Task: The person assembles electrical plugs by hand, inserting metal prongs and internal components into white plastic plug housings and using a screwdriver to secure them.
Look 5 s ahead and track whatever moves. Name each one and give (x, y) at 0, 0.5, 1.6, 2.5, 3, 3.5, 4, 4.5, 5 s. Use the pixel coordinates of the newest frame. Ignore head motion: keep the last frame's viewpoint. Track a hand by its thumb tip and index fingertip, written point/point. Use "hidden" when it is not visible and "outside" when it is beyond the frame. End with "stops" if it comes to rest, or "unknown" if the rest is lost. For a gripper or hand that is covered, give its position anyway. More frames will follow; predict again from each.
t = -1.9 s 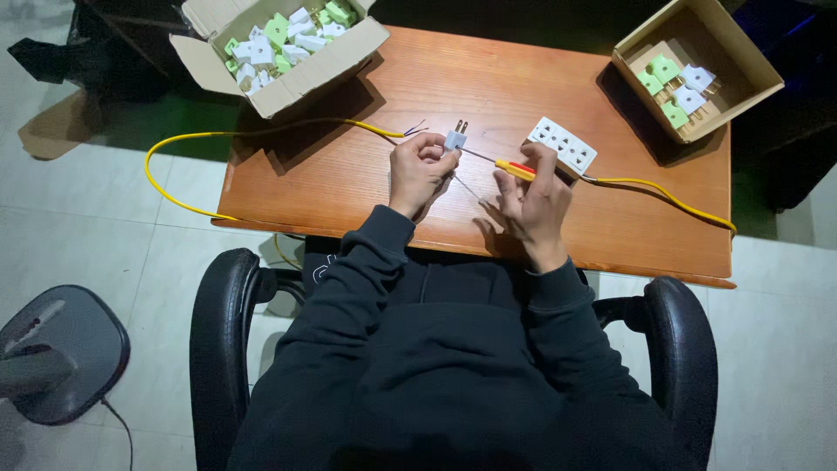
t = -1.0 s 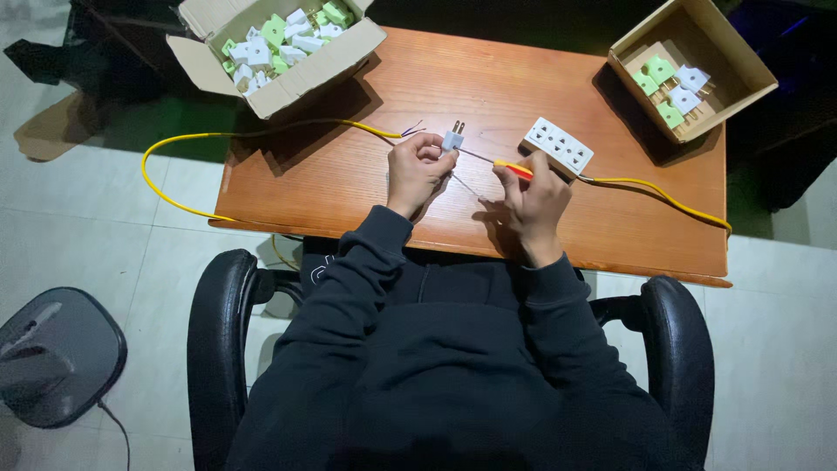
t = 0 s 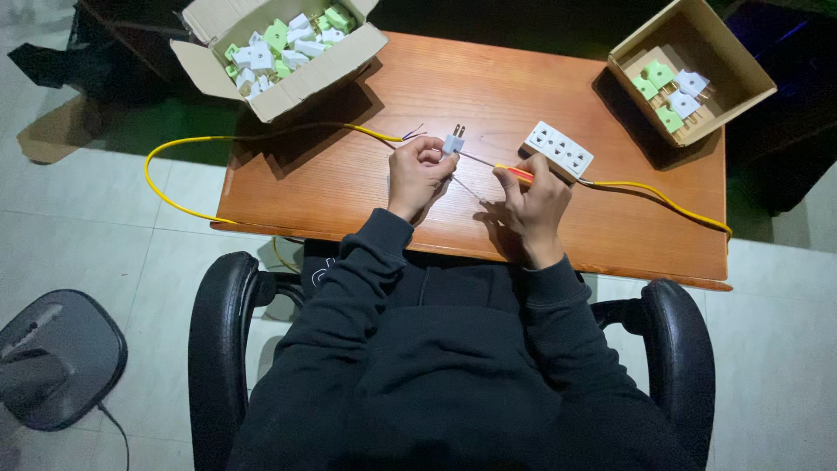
yellow and red screwdriver: (502, 167) (502, 166) (499, 164) (473, 130) stops
white two-prong plug: (452, 144) (454, 144) (452, 143) (444, 141) (447, 141) (445, 142) (447, 152) (522, 88) (667, 43)
right hand: (494, 169)/(522, 171) (495, 167)/(515, 163) (497, 167)/(517, 167) (465, 174)/(470, 176) unknown

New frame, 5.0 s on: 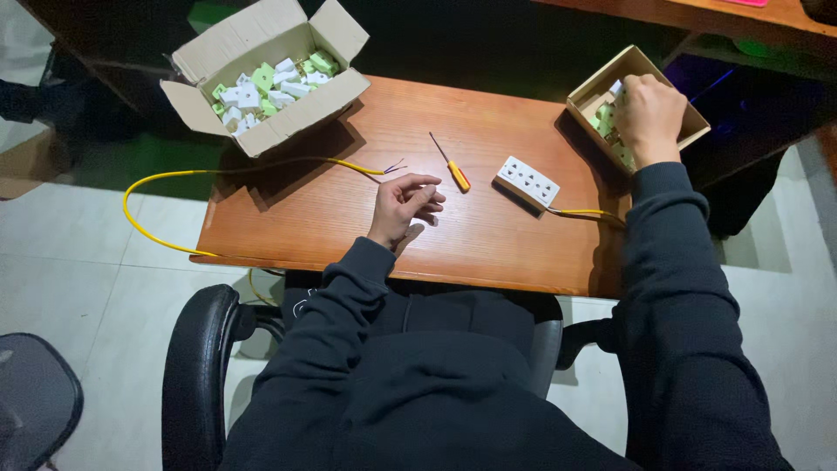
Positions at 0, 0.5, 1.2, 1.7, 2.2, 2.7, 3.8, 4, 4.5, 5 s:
white two-prong plug: (617, 89) (598, 92) (588, 114) stops
light green plug: (607, 114) hidden hidden hidden hidden (615, 124) (618, 131) (617, 131) (620, 127) (624, 123)
right hand: (627, 88)/(632, 99) (594, 97)/(606, 95) (623, 123)/(603, 122) (624, 135)/(599, 121) (623, 134)/(595, 124) (616, 134)/(597, 122) (628, 144)/(604, 121) (630, 141)/(605, 117) (591, 117)/(593, 107) (632, 105)/(614, 93)

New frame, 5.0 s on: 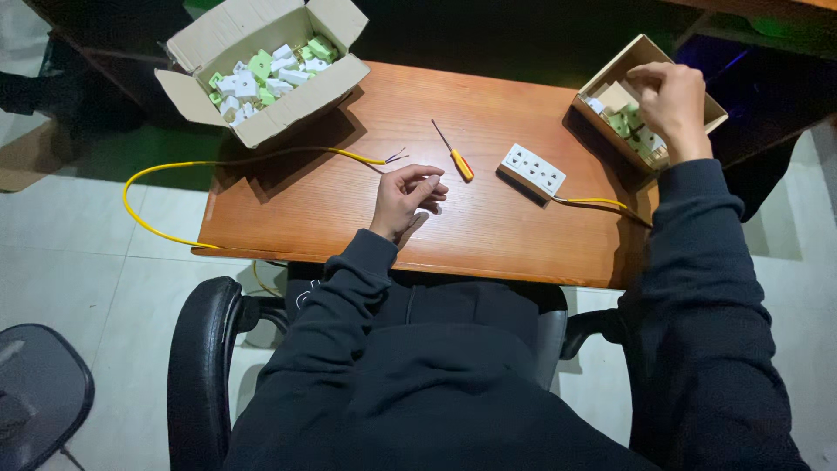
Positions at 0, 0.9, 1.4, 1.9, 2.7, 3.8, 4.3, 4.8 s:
yellow and red screwdriver: (454, 153) (454, 153) (454, 153) (454, 153) (454, 153) (472, 182) (505, 172) (485, 179)
white two-prong plug: hidden hidden hidden hidden (314, 68) (433, 175) (441, 177) (441, 178)
left hand: (438, 180)/(444, 175) (438, 179)/(444, 174) (436, 180)/(444, 174) (298, 84)/(294, 68) (308, 81)/(317, 45) (436, 186)/(432, 162) (442, 190)/(440, 170) (444, 189)/(437, 158)
right hand: (643, 89)/(623, 77) (603, 115)/(606, 111) (667, 69)/(660, 73) (580, 174)/(576, 164) (576, 179)/(565, 159) (477, 210)/(471, 204) (503, 172)/(492, 163) (487, 181)/(482, 179)

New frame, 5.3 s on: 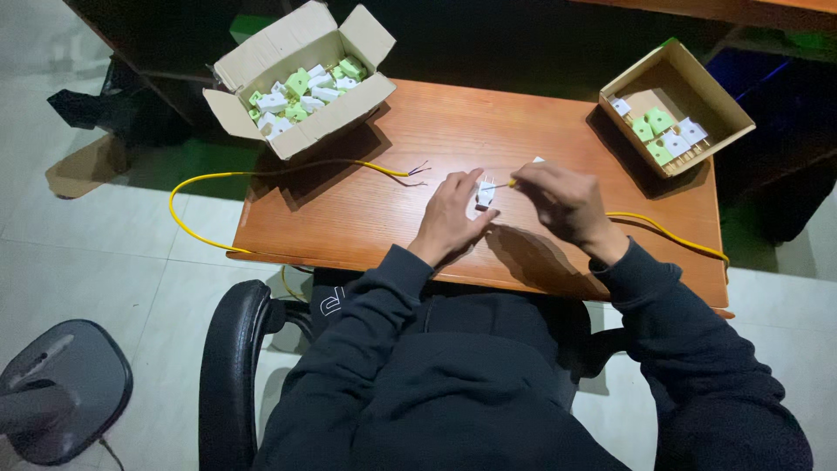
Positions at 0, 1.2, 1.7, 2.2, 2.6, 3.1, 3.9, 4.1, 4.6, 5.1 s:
yellow and red screwdriver: (513, 183) (514, 191) (506, 202) (510, 196) (511, 194) (508, 194) (509, 188) stops
white two-prong plug: (485, 195) (478, 185) stops
left hand: (493, 214)/(482, 172) (481, 199)/(474, 190) stops
right hand: (515, 185)/(511, 183) (514, 199)/(519, 192) (509, 216)/(507, 209) (511, 196)/(523, 200) (511, 193)/(508, 193) (507, 196)/(505, 190) (510, 191)/(503, 171) (515, 188)/(508, 171) (512, 193)/(501, 170) (518, 189)/(504, 163)

